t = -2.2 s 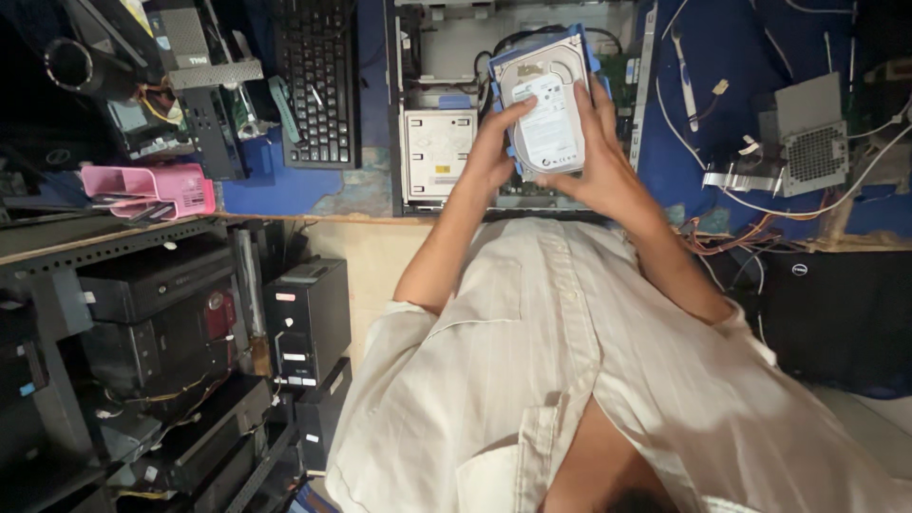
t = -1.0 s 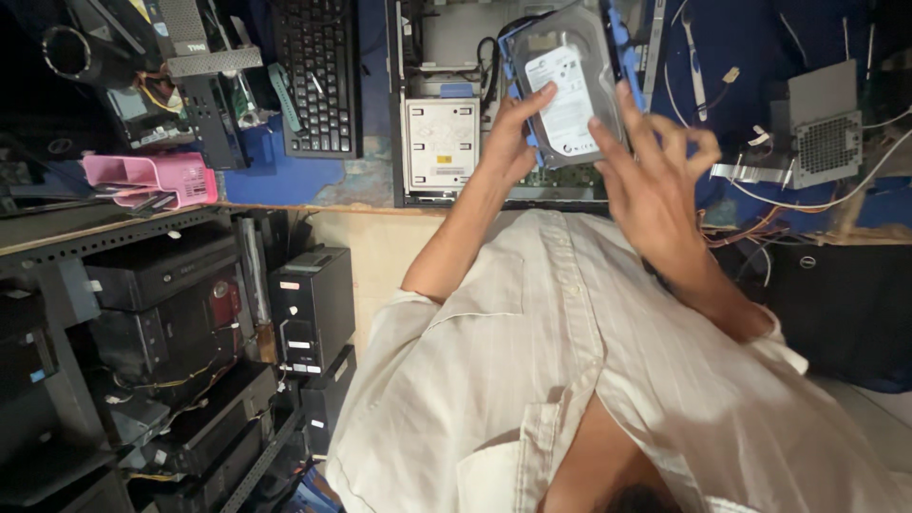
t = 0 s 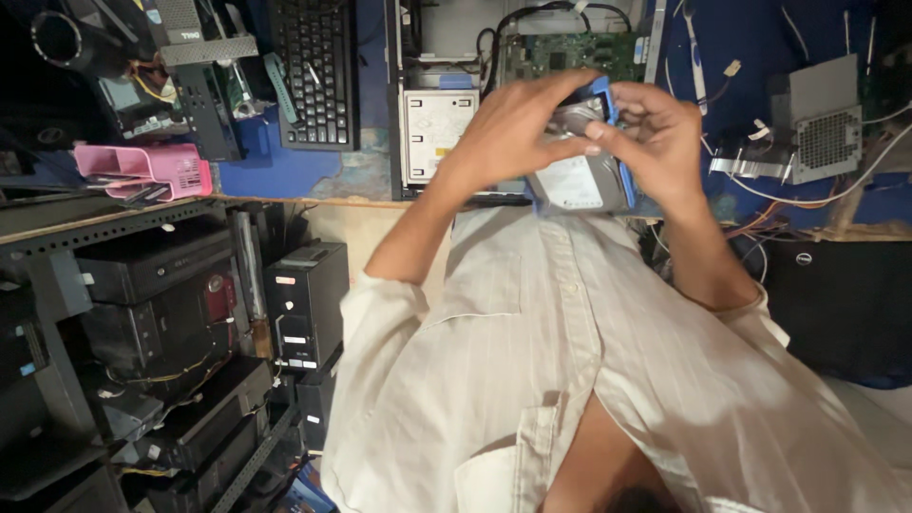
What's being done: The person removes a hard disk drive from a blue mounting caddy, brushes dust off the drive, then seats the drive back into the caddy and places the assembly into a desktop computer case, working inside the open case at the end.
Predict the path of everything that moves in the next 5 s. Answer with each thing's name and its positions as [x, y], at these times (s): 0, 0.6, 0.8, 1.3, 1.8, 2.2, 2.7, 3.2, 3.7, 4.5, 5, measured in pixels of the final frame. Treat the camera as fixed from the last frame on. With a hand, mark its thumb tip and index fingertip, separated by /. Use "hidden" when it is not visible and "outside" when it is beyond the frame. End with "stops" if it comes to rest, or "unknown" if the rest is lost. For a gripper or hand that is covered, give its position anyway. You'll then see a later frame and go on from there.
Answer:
silver hard disk drive: [574, 164] [558, 182] [556, 187] [557, 197] [553, 196] [559, 201] [558, 158] [556, 165] [610, 131] [608, 188] [612, 178]
blue plastic drive caddy: [587, 150] [567, 170] [566, 176] [566, 186] [562, 185] [566, 192] [563, 153] [559, 160] [614, 122] [614, 167] [617, 162]
left hand: [591, 152]/[593, 73] [592, 133]/[588, 106] [593, 143]/[588, 115] [587, 151]/[579, 123] [585, 142]/[579, 122] [592, 147]/[591, 125] [574, 93]/[563, 80] [570, 133]/[568, 98] [562, 99]/[551, 64] [606, 167]/[644, 102] [596, 183]/[615, 97]
right hand: [598, 127]/[607, 91] [598, 166]/[610, 124] [602, 168]/[606, 129] [598, 176]/[604, 132] [590, 173]/[597, 132] [598, 183]/[606, 139] [570, 160]/[598, 94] [568, 163]/[585, 100] [641, 112]/[660, 66] [620, 167]/[629, 127] [617, 154]/[623, 118]

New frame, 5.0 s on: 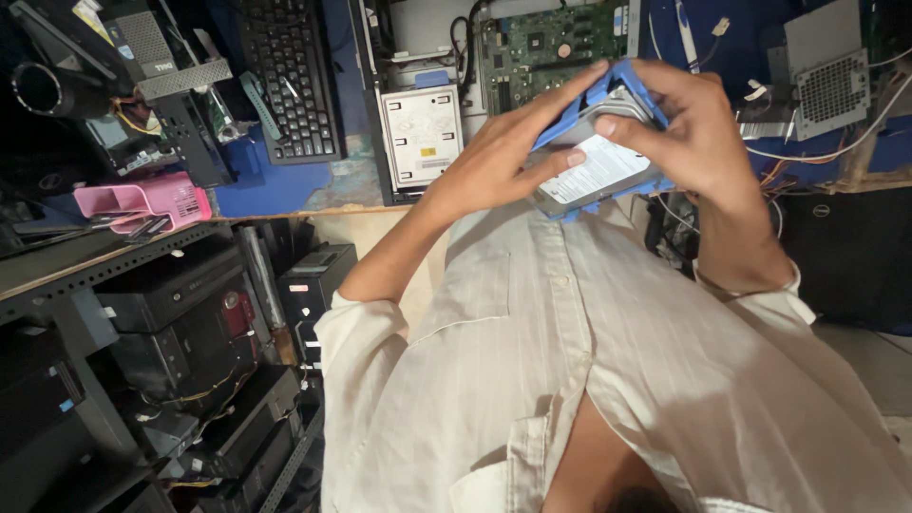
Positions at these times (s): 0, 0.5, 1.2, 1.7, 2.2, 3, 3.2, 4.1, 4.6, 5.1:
silver hard disk drive: [598, 154] [566, 69] [551, 127] [567, 153] [555, 153] [564, 86] [565, 91] [585, 89] [585, 135] [572, 66]
blue plastic drive caddy: [601, 137] [566, 69] [550, 105] [567, 122] [558, 125] [570, 72] [575, 76] [598, 62] [595, 109] [579, 53]
left hand: [582, 161]/[589, 70] [534, 75]/[488, 5] [562, 100]/[552, 37] [584, 128]/[583, 51] [573, 131]/[570, 65] [496, 43]/outside [502, 55]/[477, 13] [514, 48]/outside [568, 139]/[593, 69] [529, 50]/[518, 3]
right hand: [602, 127]/[604, 88] [638, 89]/[684, 7] [586, 81]/[596, 46] [609, 104]/[625, 66] [579, 138]/[605, 77] [665, 59]/outside [637, 43]/outside [650, 75]/[678, 42] [601, 128]/[624, 80] [787, 12]/outside

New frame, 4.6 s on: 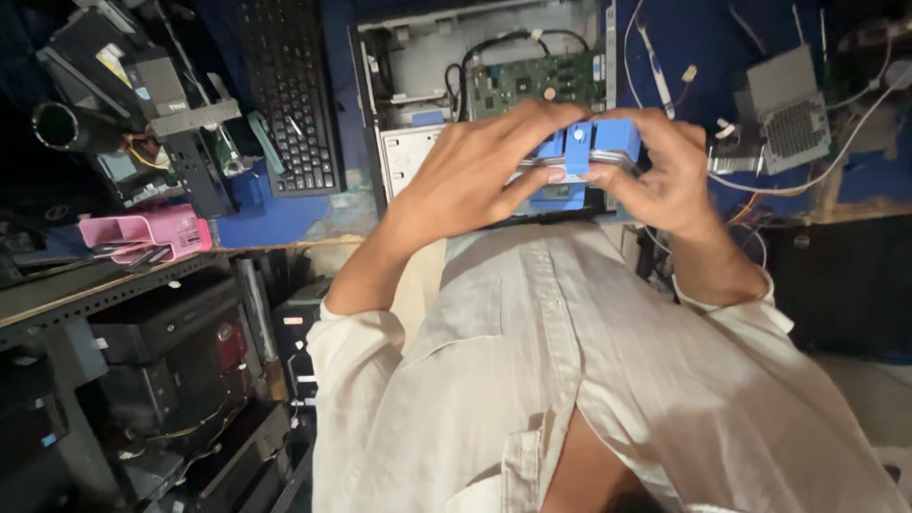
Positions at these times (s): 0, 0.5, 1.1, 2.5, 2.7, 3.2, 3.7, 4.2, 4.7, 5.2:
silver hard disk drive: [570, 171] [556, 110] [561, 81] [546, 211] [548, 212] [550, 233] [551, 232] [542, 219] [538, 179] [518, 166]
blue plastic drive caddy: [579, 148] [562, 99] [564, 65] [557, 187] [559, 181] [557, 203] [561, 206] [546, 204] [535, 151] [540, 144]
left hand: [554, 175]/[574, 113] [518, 96]/[507, 55] [529, 109]/[495, 65] [553, 201]/[533, 147] [559, 194]/[539, 161] [555, 201]/[535, 174] [571, 212]/[545, 180] [551, 194]/[531, 172] [537, 164]/[533, 121] [527, 164]/[525, 125]
right hand: [585, 165]/[604, 122] [738, 66]/outside [571, 95]/[626, 26] [572, 191]/[568, 145] [580, 190]/[586, 151] [586, 198]/[585, 163] [586, 208]/[587, 173] [563, 251]/[562, 164] [538, 186]/[556, 118] [550, 162]/[542, 118]

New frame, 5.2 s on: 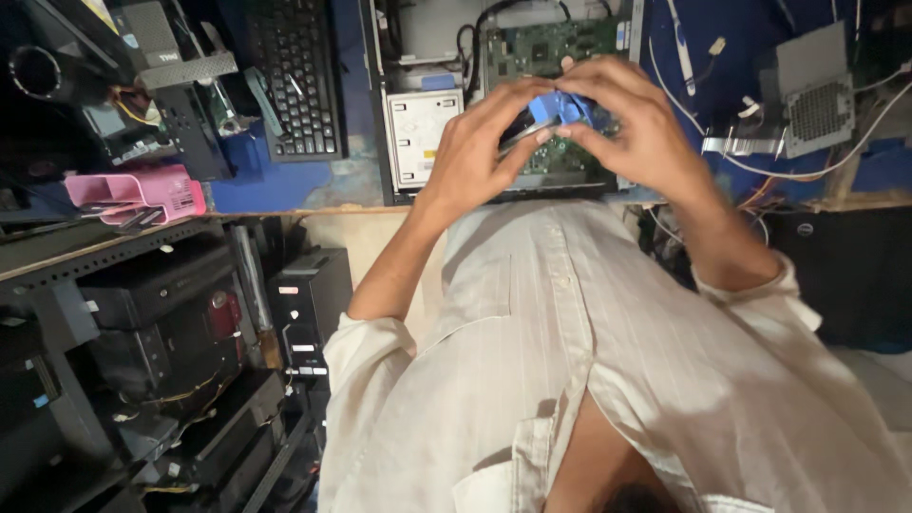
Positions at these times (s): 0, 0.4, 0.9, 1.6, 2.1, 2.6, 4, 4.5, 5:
silver hard disk drive: [530, 137] [562, 155] [579, 118] [569, 133] [561, 174] [568, 203] [577, 230] [572, 247] [574, 247]
blue plastic drive caddy: [556, 114] [579, 134] [592, 108] [582, 151] [573, 147] [577, 179] [580, 207] [579, 224] [584, 225]
left hand: [540, 135]/[541, 93] [560, 157]/[567, 110] [550, 162]/[560, 126] [550, 191]/[575, 165] [562, 150]/[554, 96] [559, 179]/[554, 113] [550, 192]/[588, 150] [547, 214]/[578, 181] [590, 247]/[580, 196]
right hand: [564, 134]/[560, 87] [589, 143]/[584, 105] [582, 154]/[584, 117] [600, 186]/[595, 165] [588, 149]/[593, 113] [597, 165]/[599, 142] [605, 192]/[606, 163] [598, 219]/[594, 180] [610, 226]/[602, 194]

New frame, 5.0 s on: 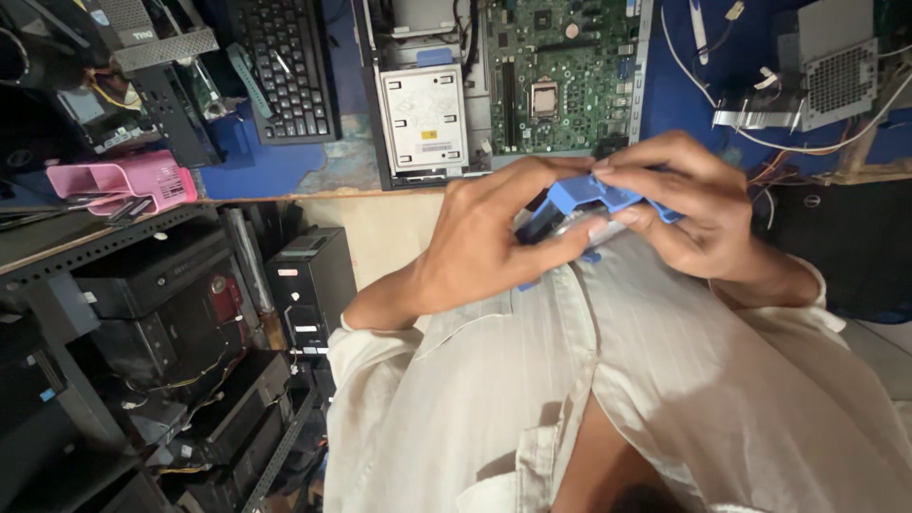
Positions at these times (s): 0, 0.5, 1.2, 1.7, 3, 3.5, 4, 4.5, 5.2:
silver hard disk drive: [577, 228] [582, 228] [589, 224] [588, 228] [572, 147] [598, 116] [560, 67] [602, 35] [565, 36]
blue plastic drive caddy: [587, 205] [593, 205] [594, 199] [592, 203] [598, 122] [612, 84] [554, 60] [589, 57] [544, 40]
left hand: [594, 229]/[583, 176] [598, 225]/[585, 178] [602, 220]/[583, 173] [605, 217]/[589, 175] [580, 171]/[585, 106] [584, 142]/[602, 75] [554, 61]/[532, 12] [586, 171]/outside [523, 17]/outside
right hand: [614, 204]/[607, 171] [617, 211]/[614, 177] [621, 195]/[621, 164] [622, 197]/[618, 167] [608, 118]/[601, 68] [621, 95]/[619, 53] [546, 136]/outside [580, 163]/outside [601, 44]/outside

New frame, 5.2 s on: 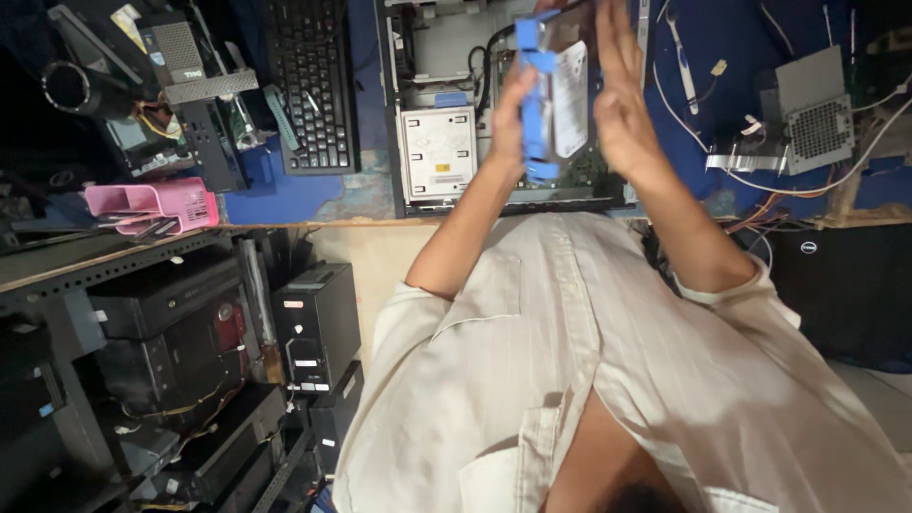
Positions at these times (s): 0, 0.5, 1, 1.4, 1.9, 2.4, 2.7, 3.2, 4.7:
silver hard disk drive: [566, 94] [574, 97] [544, 73] [552, 69] [573, 150] [582, 184] [585, 184] [590, 172] [561, 151]
blue plastic drive caddy: [547, 97] [574, 100] [547, 89] [552, 90] [590, 153] [598, 205] [601, 195] [593, 198] [604, 144]
left hand: [529, 77]/[548, 23] [512, 77]/[551, 46] [473, 53]/[521, 34] [494, 39]/[553, 37] [560, 157]/[584, 117] [544, 204]/[589, 177] [583, 222]/[604, 171] [593, 238]/[616, 204] [565, 170]/[576, 116]
right hand: [598, 100]/[605, 10] [497, 149]/[546, 29] [589, 139]/[599, 87] [593, 113]/[604, 75] [582, 181]/[603, 119] [609, 228]/[613, 189] [617, 226]/[624, 187] [639, 276]/[648, 217] [633, 167]/[673, 90]

